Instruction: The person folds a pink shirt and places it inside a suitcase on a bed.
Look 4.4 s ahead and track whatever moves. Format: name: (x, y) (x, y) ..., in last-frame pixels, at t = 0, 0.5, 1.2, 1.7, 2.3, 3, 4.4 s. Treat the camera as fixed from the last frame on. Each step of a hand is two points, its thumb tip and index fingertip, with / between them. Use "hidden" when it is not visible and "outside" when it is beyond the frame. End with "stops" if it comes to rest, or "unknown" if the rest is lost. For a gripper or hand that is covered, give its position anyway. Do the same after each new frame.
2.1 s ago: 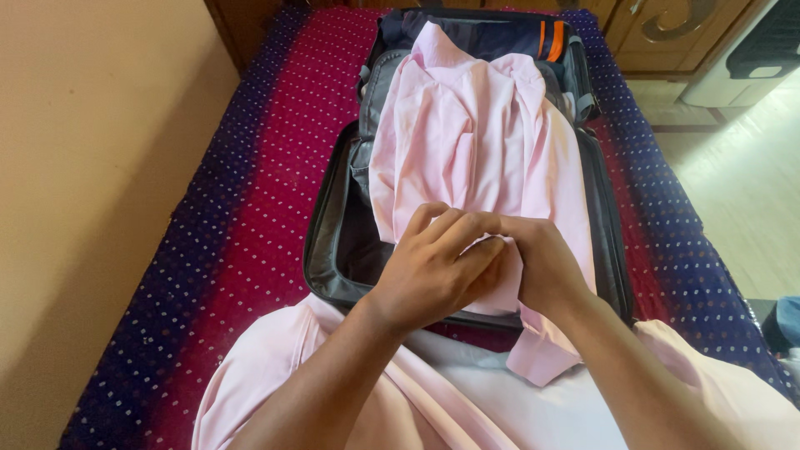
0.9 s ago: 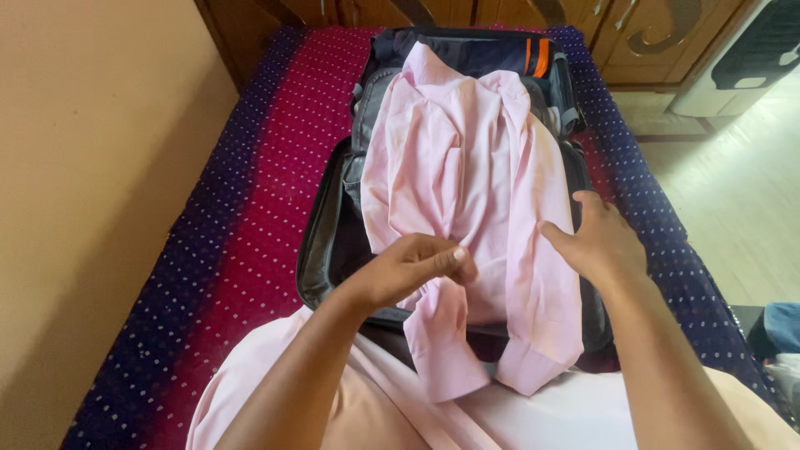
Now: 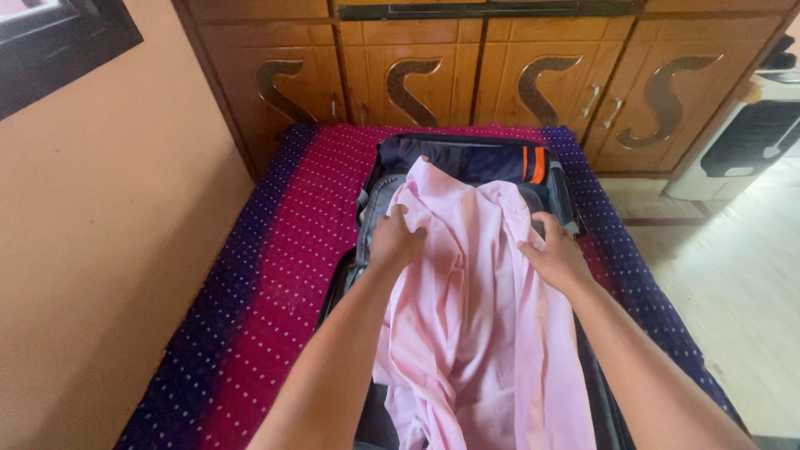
pink long-sleeved shirt: (472, 306) (494, 292) (461, 286) (462, 281) (462, 295) (466, 298) (482, 312)
left hand: (426, 231)/(404, 210) (382, 178)/(369, 163) (349, 320)/(325, 287) (408, 375)/(405, 352) (388, 342)/(388, 324) (441, 368)/(442, 338) (350, 307)/(369, 302)
right hand: (519, 247)/(540, 216) (596, 202)/(590, 185) (506, 365)/(524, 325) (511, 421)/(491, 385) (577, 353)/(567, 351) (481, 402)/(491, 365) (566, 393)/(569, 390)

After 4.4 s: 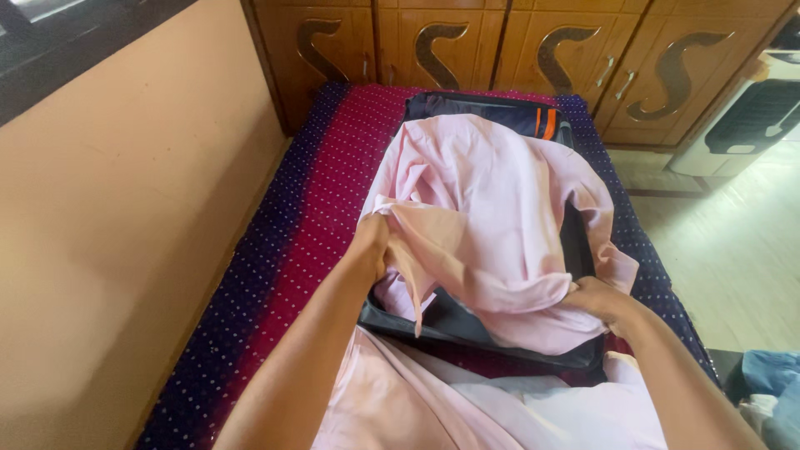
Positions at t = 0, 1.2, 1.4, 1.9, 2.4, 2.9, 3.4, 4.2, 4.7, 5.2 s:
pink long-sleeved shirt: (490, 222) (493, 221) (496, 225) (496, 227) (482, 227) (480, 220) (478, 222) (495, 219) (498, 228) (511, 231)
left hand: (382, 216)/(396, 217) (406, 260)/(418, 257) (413, 266)/(417, 261) (409, 313)/(407, 303) (414, 307)/(403, 278) (367, 211)/(359, 218) (370, 191)/(369, 180) (421, 174)/(402, 150) (424, 175)/(404, 169) (465, 119)/(460, 123)
right hand: (551, 290)/(554, 293) (590, 280)/(579, 252) (591, 277)/(594, 249) (563, 324)/(576, 323) (554, 309)/(570, 268) (425, 278)/(430, 254) (386, 219)/(399, 201) (473, 241)/(502, 224) (472, 270)/(489, 284) (474, 263)/(486, 253)

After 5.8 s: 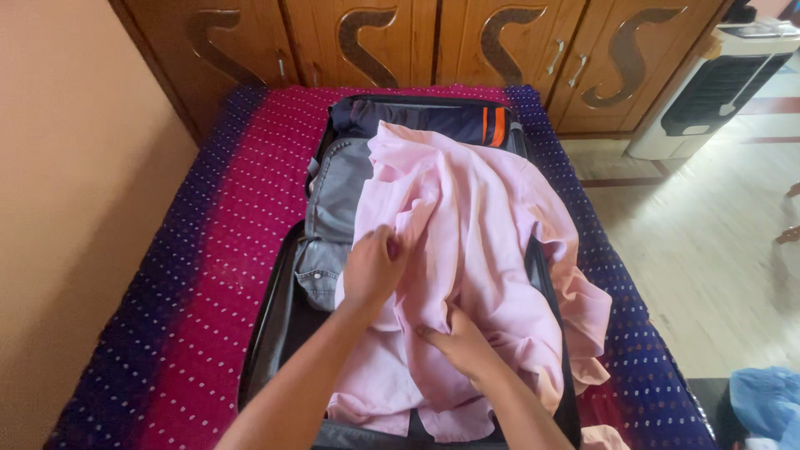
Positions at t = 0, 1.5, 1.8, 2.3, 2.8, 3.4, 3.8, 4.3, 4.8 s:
pink long-sleeved shirt: (458, 273) (448, 280) (441, 281) (446, 275) (438, 266) (444, 280) (440, 279) (440, 279) (446, 274)
left hand: (407, 242)/(393, 243) (391, 244)/(396, 210) (405, 262)/(395, 228) (360, 423)/(374, 397) (365, 372)/(374, 368) (395, 421)/(380, 421) (429, 413)/(410, 396) (542, 274)/(532, 255) (578, 280)/(569, 261)
right hand: (418, 331)/(428, 297) (414, 346)/(433, 298) (424, 387)/(461, 314) (493, 406)/(478, 377) (490, 374)/(494, 379) (494, 431)/(500, 414) (527, 377)/(524, 365) (585, 292)/(619, 271) (600, 295)/(602, 290)

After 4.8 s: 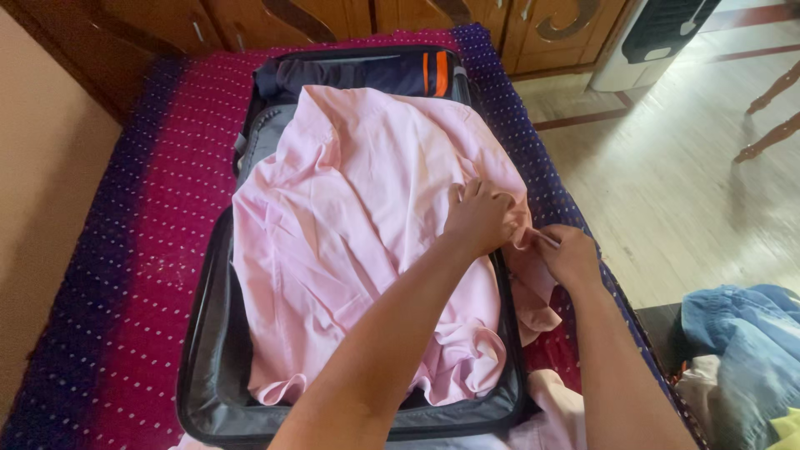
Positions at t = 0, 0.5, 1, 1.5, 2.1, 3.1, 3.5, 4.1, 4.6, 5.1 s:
pink long-sleeved shirt: (375, 238) (368, 236) (344, 253) (354, 256) (359, 255) (352, 249) (340, 254) (326, 255) (314, 243) (293, 250)
left hand: (514, 225)/(505, 206) (526, 175)/(514, 186) (448, 170)/(440, 180) (395, 175)/(355, 173) (382, 142)/(365, 156) (326, 119)/(308, 92) (307, 197)/(271, 172) (371, 256)/(353, 236) (358, 242)/(361, 248) (217, 226)/(230, 224)
right hand: (538, 237)/(541, 231) (533, 205)/(535, 187) (434, 301)/(464, 241) (409, 346)/(386, 313) (377, 361)/(355, 322) (429, 297)/(457, 263) (428, 296)/(463, 254) (408, 308)/(418, 295) (389, 373)/(401, 310) (277, 406)/(275, 353)

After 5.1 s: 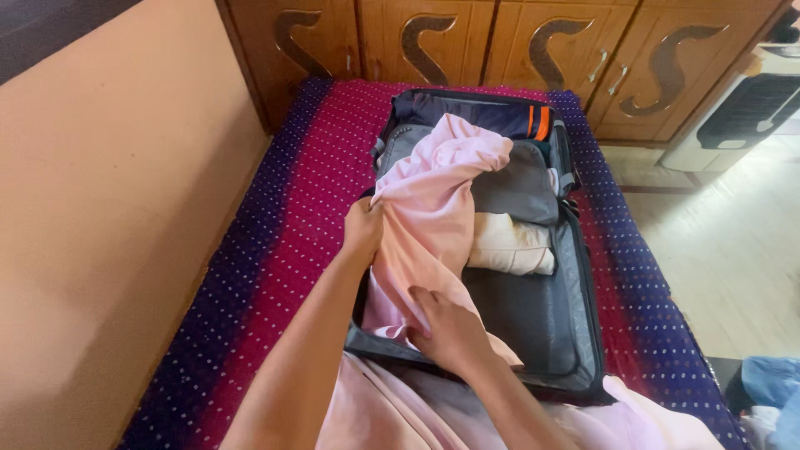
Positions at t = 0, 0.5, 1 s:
left hand: (380, 203)/(385, 205) (396, 246)/(373, 230) (415, 285)/(373, 269)
right hand: (410, 332)/(415, 293) (433, 310)/(469, 287) (446, 320)/(446, 298)

